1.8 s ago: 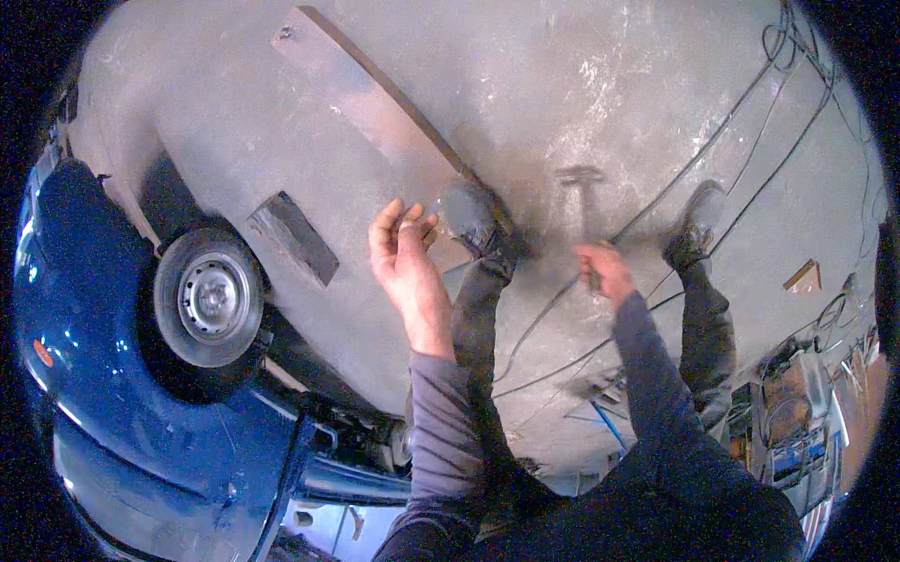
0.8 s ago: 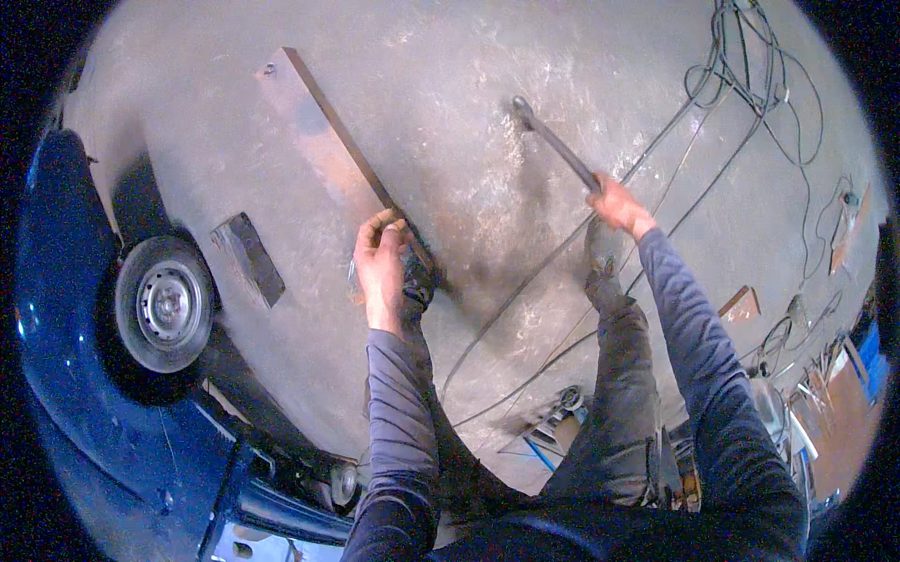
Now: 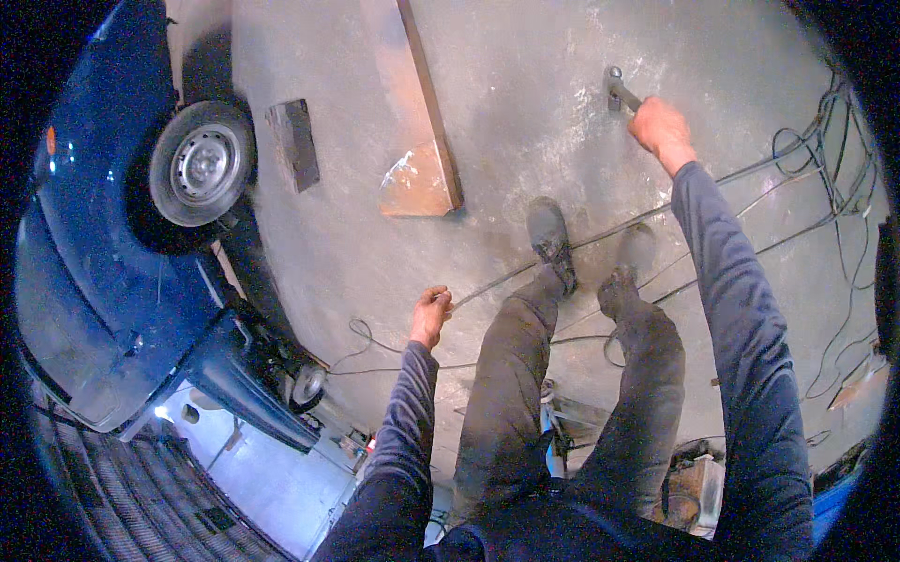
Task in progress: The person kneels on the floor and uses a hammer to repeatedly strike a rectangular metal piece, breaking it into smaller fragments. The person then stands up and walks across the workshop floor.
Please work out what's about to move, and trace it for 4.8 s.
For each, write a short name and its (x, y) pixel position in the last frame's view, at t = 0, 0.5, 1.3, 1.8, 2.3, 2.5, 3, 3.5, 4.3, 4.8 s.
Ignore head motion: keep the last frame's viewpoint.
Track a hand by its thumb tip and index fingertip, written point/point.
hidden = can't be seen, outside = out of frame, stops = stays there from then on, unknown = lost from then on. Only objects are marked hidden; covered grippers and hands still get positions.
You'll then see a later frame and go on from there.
rusty orange flanged metal plate: (416, 187) (416, 187) (402, 202) (392, 213) (373, 192) (373, 191) (358, 186) (405, 150) (408, 148) (414, 175)
left hand: (446, 294)/(446, 289) (413, 228)/(421, 232) (414, 200)/(416, 198) (381, 197)/(385, 196) (367, 162)/(365, 159) (364, 160)/(363, 158) (368, 149)/(367, 146) (420, 124)/(413, 120) (413, 123)/(410, 118) (406, 157)/(403, 151)
right hand: (641, 124)/(646, 121) (658, 95)/(655, 89) (658, 109)/(656, 96) (653, 108)/(650, 97) (648, 112)/(647, 102) (653, 113)/(654, 105) (658, 125)/(654, 114) (654, 130)/(651, 118) unknown

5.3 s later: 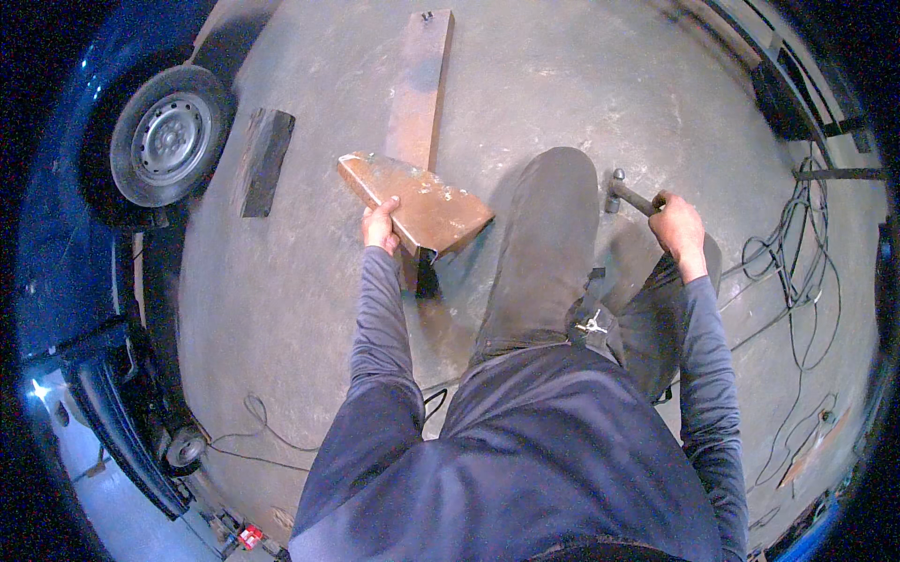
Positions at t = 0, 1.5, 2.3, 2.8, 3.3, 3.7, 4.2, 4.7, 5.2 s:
ball-peen hammer: (637, 202) (634, 201) (638, 199) (628, 198) (622, 182) (625, 179) (626, 200) (653, 217) (639, 208)
rusty orange flanged metal plate: (420, 204) (444, 147) (474, 215) (468, 217) (440, 210) (458, 175) (482, 145) (506, 147) (506, 147)
left hand: (395, 198)/(385, 193) (451, 181)/(436, 161) (464, 239)/(424, 229) (459, 241)/(424, 228) (443, 236)/(426, 222) (452, 200)/(435, 197) (459, 178)/(452, 157) (438, 209)/(405, 182) (421, 214)/(395, 187)
right hand: (661, 215)/(658, 205) (659, 218)/(655, 205) (665, 218)/(663, 202) (652, 209)/(651, 205) (633, 214)/(631, 210) (632, 215)/(631, 213) (651, 214)/(650, 209) (674, 234)/(677, 223) (653, 223)/(660, 225)

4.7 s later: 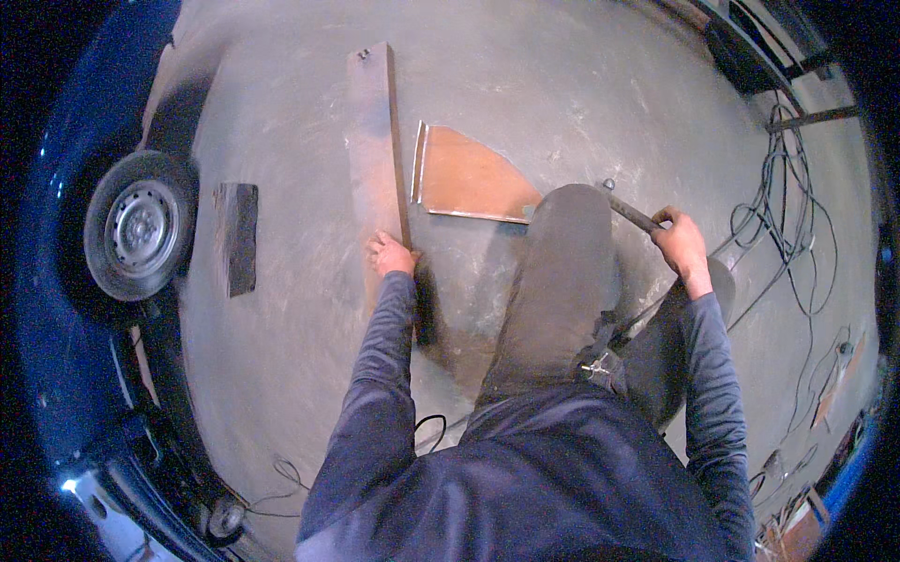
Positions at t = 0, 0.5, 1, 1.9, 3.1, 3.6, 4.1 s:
ball-peen hammer: (633, 215) (616, 210) (599, 246) (596, 224) stops
rusty metal plate with white and blue paint patches: (728, 457) (728, 457) (728, 457) (717, 455) (755, 385) (663, 140) (529, 106)
left hand: (414, 252)/(375, 233) (399, 261)/(367, 239) (386, 240)/(373, 221) (409, 261)/(397, 255) (464, 268)/(445, 264) (491, 276)/(467, 264) (481, 273)/(472, 266)
right hand: (658, 233)/(658, 220) (635, 227)/(642, 226) (603, 296)/(600, 293) (691, 457)/(685, 466) (753, 404)/(748, 397) (680, 193)/(678, 176) (698, 306)/(691, 254)

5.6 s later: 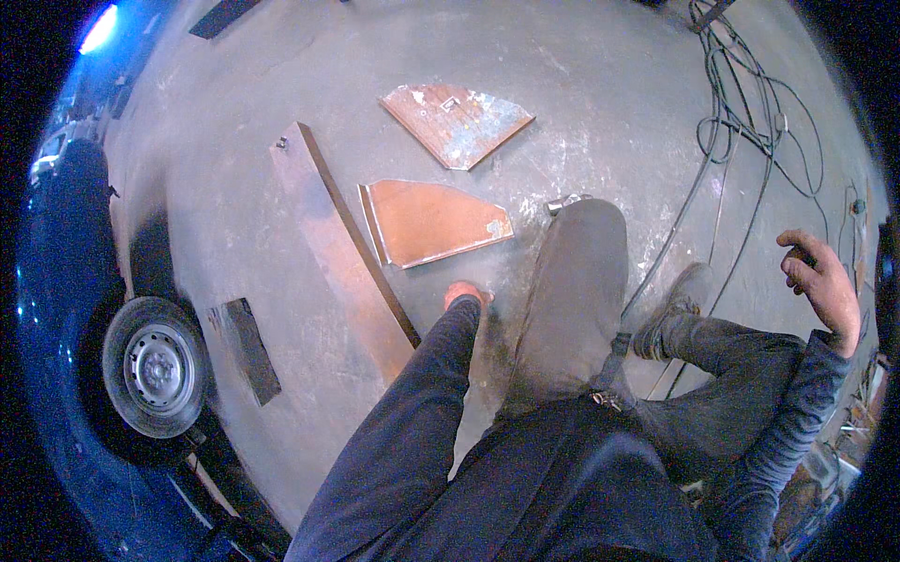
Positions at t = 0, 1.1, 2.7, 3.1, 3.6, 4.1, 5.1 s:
right hand: (793, 266)/(784, 246) (785, 256)/(778, 233) (779, 249)/(770, 229) (778, 245)/(769, 225) (780, 248)/(771, 227) (780, 255)/(771, 233) (775, 255)/(766, 233)

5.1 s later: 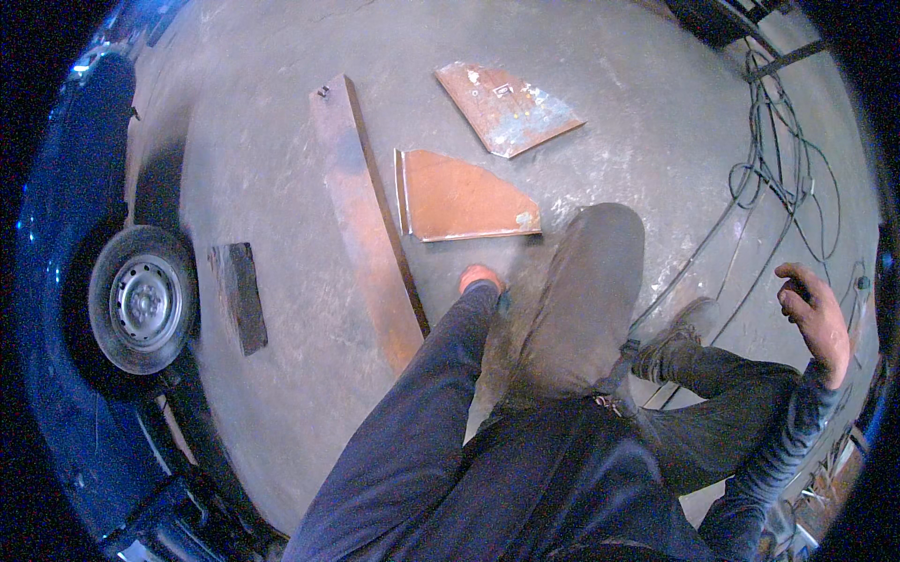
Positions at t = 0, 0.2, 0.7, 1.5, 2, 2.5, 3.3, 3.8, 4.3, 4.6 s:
rusty orange flanged metal plate: (460, 198) (460, 198) (460, 198) (460, 198) (460, 198) (468, 197) (447, 237) (414, 265) (411, 265) (432, 254)
left hand: (500, 286)/(484, 279) (502, 286)/(483, 279) (504, 286)/(480, 279) (498, 285)/(486, 278) (505, 277)/(487, 276) (499, 222)/(499, 224) (445, 282)/(454, 280) (447, 291)/(452, 286) (444, 290)/(452, 290) (450, 286)/(460, 289)
right hand: (788, 299)/(783, 278) (789, 299)/(785, 276) (790, 306)/(787, 282) (786, 307)/(782, 284) (792, 317)/(790, 292) (795, 339)/(795, 314) (795, 323)/(793, 293) (790, 313)/(787, 286) stops

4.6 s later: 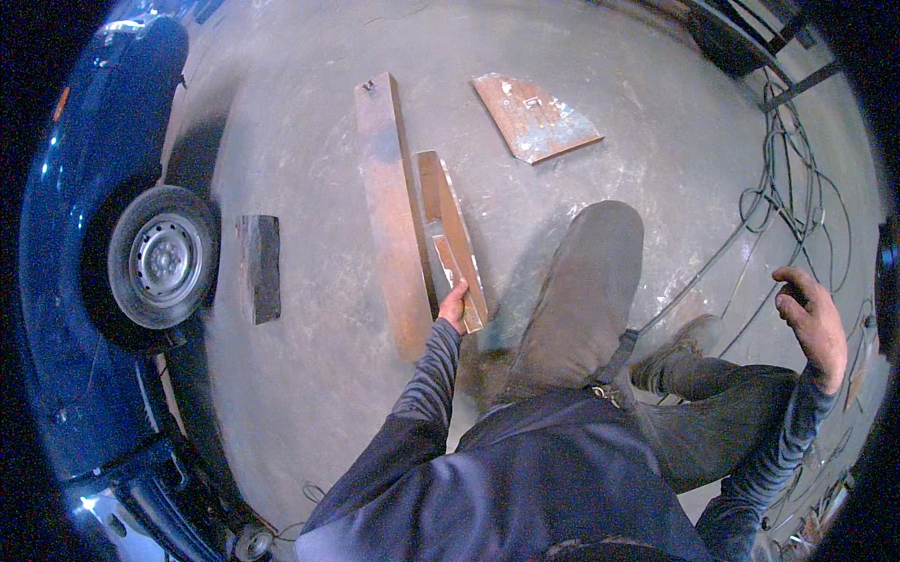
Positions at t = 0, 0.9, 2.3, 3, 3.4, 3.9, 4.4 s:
rusty orange flanged metal plate: (450, 242) (505, 224) (500, 221) (500, 221) (500, 221) (500, 221) hidden
left hand: (463, 279)/(473, 284) (508, 254)/(494, 243) (534, 248)/(522, 236) (624, 241)/(613, 229) (676, 360)/(660, 342) (789, 133)/(770, 132) unknown
right hand: (784, 305)/(782, 280) (799, 311)/(799, 285) (731, 360)/(733, 339) (755, 321)/(746, 312) (770, 382)/(762, 374) unknown

